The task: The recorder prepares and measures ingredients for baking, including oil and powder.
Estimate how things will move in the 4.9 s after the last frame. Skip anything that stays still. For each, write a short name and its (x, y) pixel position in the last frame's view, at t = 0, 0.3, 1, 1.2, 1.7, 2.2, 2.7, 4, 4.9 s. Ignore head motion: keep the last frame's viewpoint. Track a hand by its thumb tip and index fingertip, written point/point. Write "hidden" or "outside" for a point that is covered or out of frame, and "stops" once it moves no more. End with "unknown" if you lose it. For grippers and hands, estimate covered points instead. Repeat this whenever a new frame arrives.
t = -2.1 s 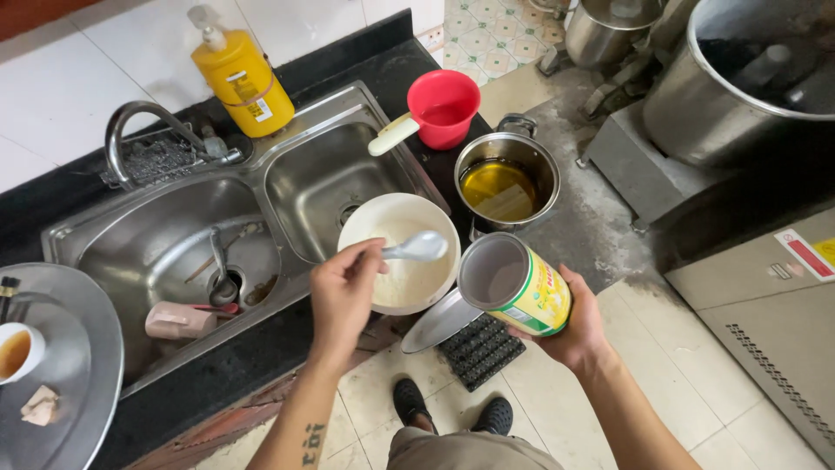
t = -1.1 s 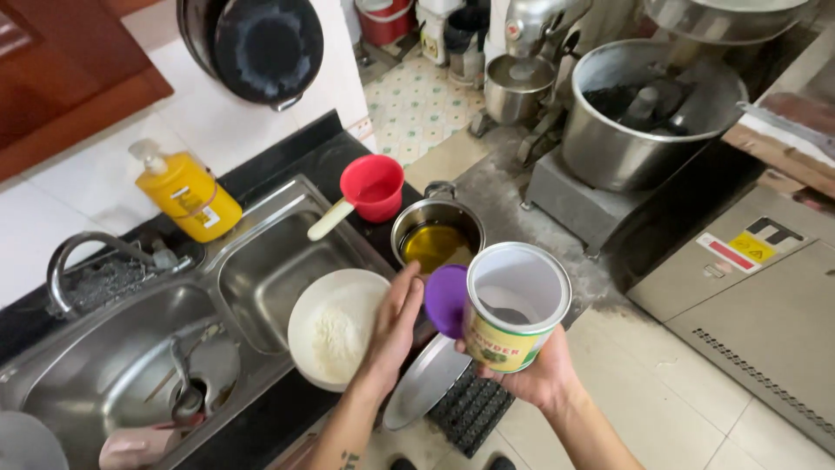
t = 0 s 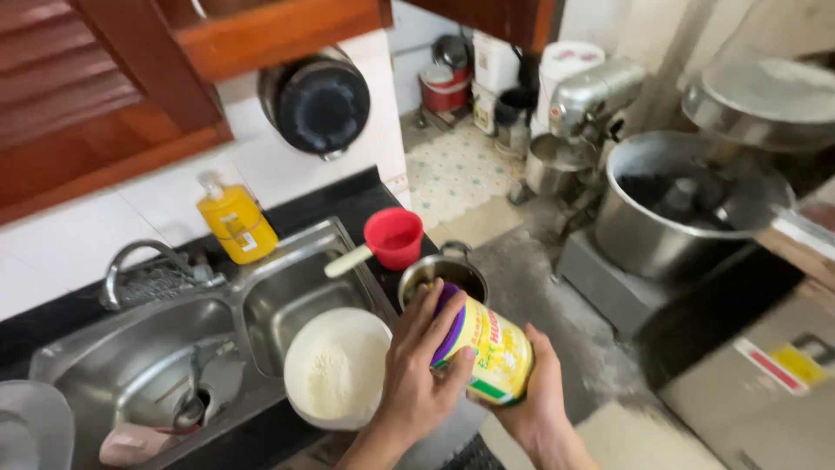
yellow powder can: (487, 350) (430, 255) outside outside outside outside outside hidden hidden
purple can lid: (446, 320) (390, 209) outside outside outside hidden hidden hidden hidden
tall white plastic jar: hidden hidden outside outside outside outside (547, 314) (566, 433) (561, 440)
white jar lid: hidden hidden hidden outside outside outside (519, 271) (531, 361) (509, 378)
left hand: (468, 354)/(463, 297) (436, 282)/(341, 209) outside outside outside outside (509, 343)/(474, 209) (520, 345)/(518, 322) (504, 413)/(506, 429)
right hand: (532, 329)/(490, 326) (494, 248)/(446, 244) (507, 96)/(457, 107) (496, 95)/(451, 111) (491, 99)/(448, 118) (521, 90)/(465, 99) (613, 302)/(572, 310) (602, 381)/(568, 375) (590, 393)/(564, 398)

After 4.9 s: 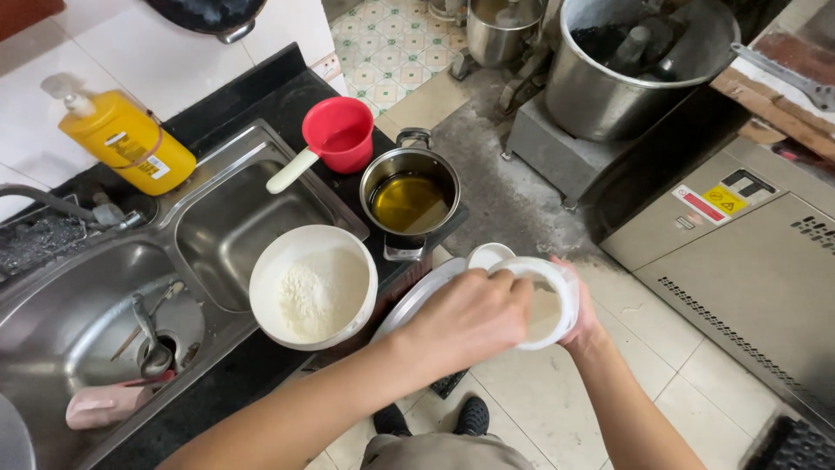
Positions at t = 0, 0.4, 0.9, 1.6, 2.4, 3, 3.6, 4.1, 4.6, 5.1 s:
tall white plastic jar: (539, 303) (532, 303) (519, 303) (489, 275) (456, 286) (465, 288) (487, 315) (475, 290) (456, 291) (461, 293)
white jar lid: (489, 258) (493, 258) (494, 260) hidden hidden hidden (450, 279) hidden hidden hidden
long thin spoon: hidden hidden (503, 321) (446, 279) (306, 285) (349, 280) (474, 341) (435, 307) (379, 296) (350, 286)
left hand: (500, 294)/(503, 308) (479, 305)/(480, 318) (483, 324)/(472, 343) (409, 297)/(415, 308) (278, 313)/(282, 316) (315, 307)/(320, 311) (456, 369)/(453, 373) (398, 320)/(406, 333) (329, 317)/(341, 327) (347, 288)/(351, 281)
right hand: (562, 257)/(538, 266) (556, 251)/(533, 262) (546, 251)/(529, 263) (520, 247)/(501, 260) (491, 257)/(476, 272) (500, 258)/(483, 270) (509, 267)/(480, 281) (501, 259)/(485, 272) (487, 259)/(471, 272) (496, 264)/(481, 279)

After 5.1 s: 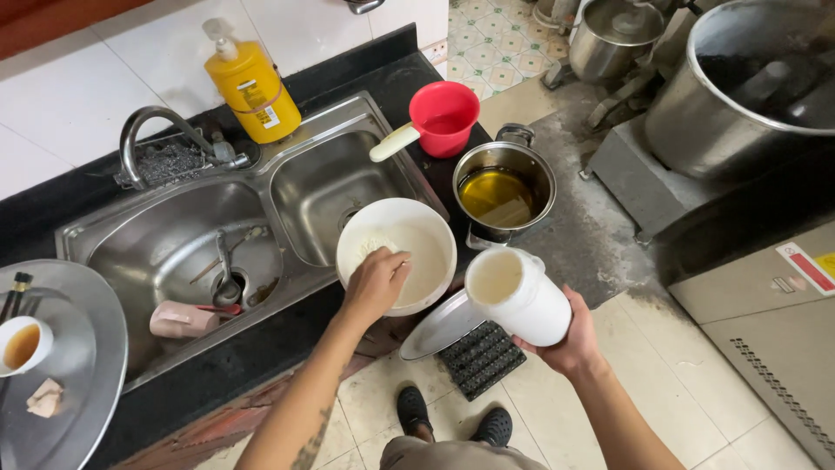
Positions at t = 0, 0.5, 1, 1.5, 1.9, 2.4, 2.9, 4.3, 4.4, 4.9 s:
tall white plastic jar: (519, 296) (531, 300) (537, 303) (544, 303) (540, 304) (545, 300) (552, 302) (545, 307) stops
long thin spoon: (414, 264) (391, 254) (387, 252) (382, 251) (379, 250) (361, 240) (380, 271) (384, 271) (392, 243) (379, 280)
left hand: (408, 266)/(412, 260) (387, 235)/(390, 239) (394, 252)/(398, 256) (406, 268)/(414, 270) (368, 238)/(364, 247) (349, 231)/(354, 235) (374, 255)/(380, 260) (380, 253)/(383, 262) (384, 243)/(388, 246) (385, 259)/(386, 272)
right hand: (562, 276)/(542, 288) (579, 286)/(557, 294) (586, 285)/(565, 293) (593, 286)/(574, 294) (592, 284)/(570, 293) (598, 284)/(577, 292) (605, 287)/(583, 293) (598, 289)/(578, 297) (596, 288)/(573, 297) (594, 289)/(572, 297)

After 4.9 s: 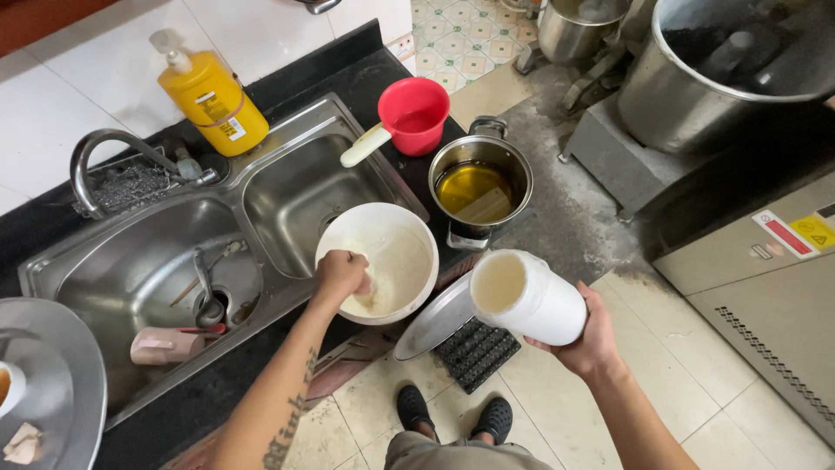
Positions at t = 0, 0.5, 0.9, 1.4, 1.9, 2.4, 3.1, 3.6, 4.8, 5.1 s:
tall white plastic jar: (528, 298) (531, 301) (530, 296) (522, 295) (509, 291) (518, 288) (545, 295) (568, 273) (589, 276) (610, 277)
white jar lid: hidden hidden hidden hidden hidden hidden hidden (491, 258) (495, 255) (517, 262)
long thin spoon: (365, 285) (376, 267) (385, 252) (349, 253) (341, 263) (492, 278) (537, 271) (544, 269) hidden hidden
left hand: (370, 263)/(372, 275) (384, 246)/(394, 243) (378, 263)/(388, 264) (332, 261)/(338, 260) (325, 271)/(329, 272) (466, 285)/(483, 284) (541, 297)/(527, 302) (471, 238)/(462, 221) (514, 258)/(499, 194) (534, 297)/(530, 221)
right hand: (579, 275)/(558, 285) (582, 277)/(563, 286) (580, 273)/(559, 282) (571, 272)/(549, 281) (554, 266)/(533, 277) (543, 263)/(526, 270) (568, 287)/(537, 288) (551, 274)/(509, 270) (614, 265)/(586, 243) (624, 240)/(588, 237)

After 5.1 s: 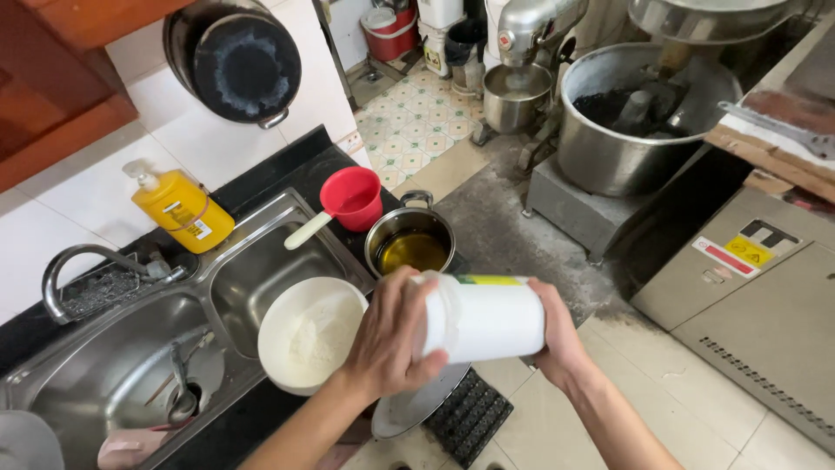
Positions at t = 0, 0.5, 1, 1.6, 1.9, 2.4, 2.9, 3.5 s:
tall white plastic jar: (485, 319) (439, 233) outside outside outside outside hidden hidden
white jar lid: (428, 317) (415, 184) outside hidden hidden hidden hidden hidden
left hand: (447, 349)/(435, 278) (449, 305)/(364, 220) (245, 29)/outside outside outside outside (145, 83)/(104, 46) (213, 325)/(208, 305)
right hand: (536, 285)/(516, 286) (488, 228)/(442, 231) (405, 118)/(374, 135) outside outside (238, 80)/(230, 18) (370, 286)/(375, 287) (369, 358)/(378, 358)

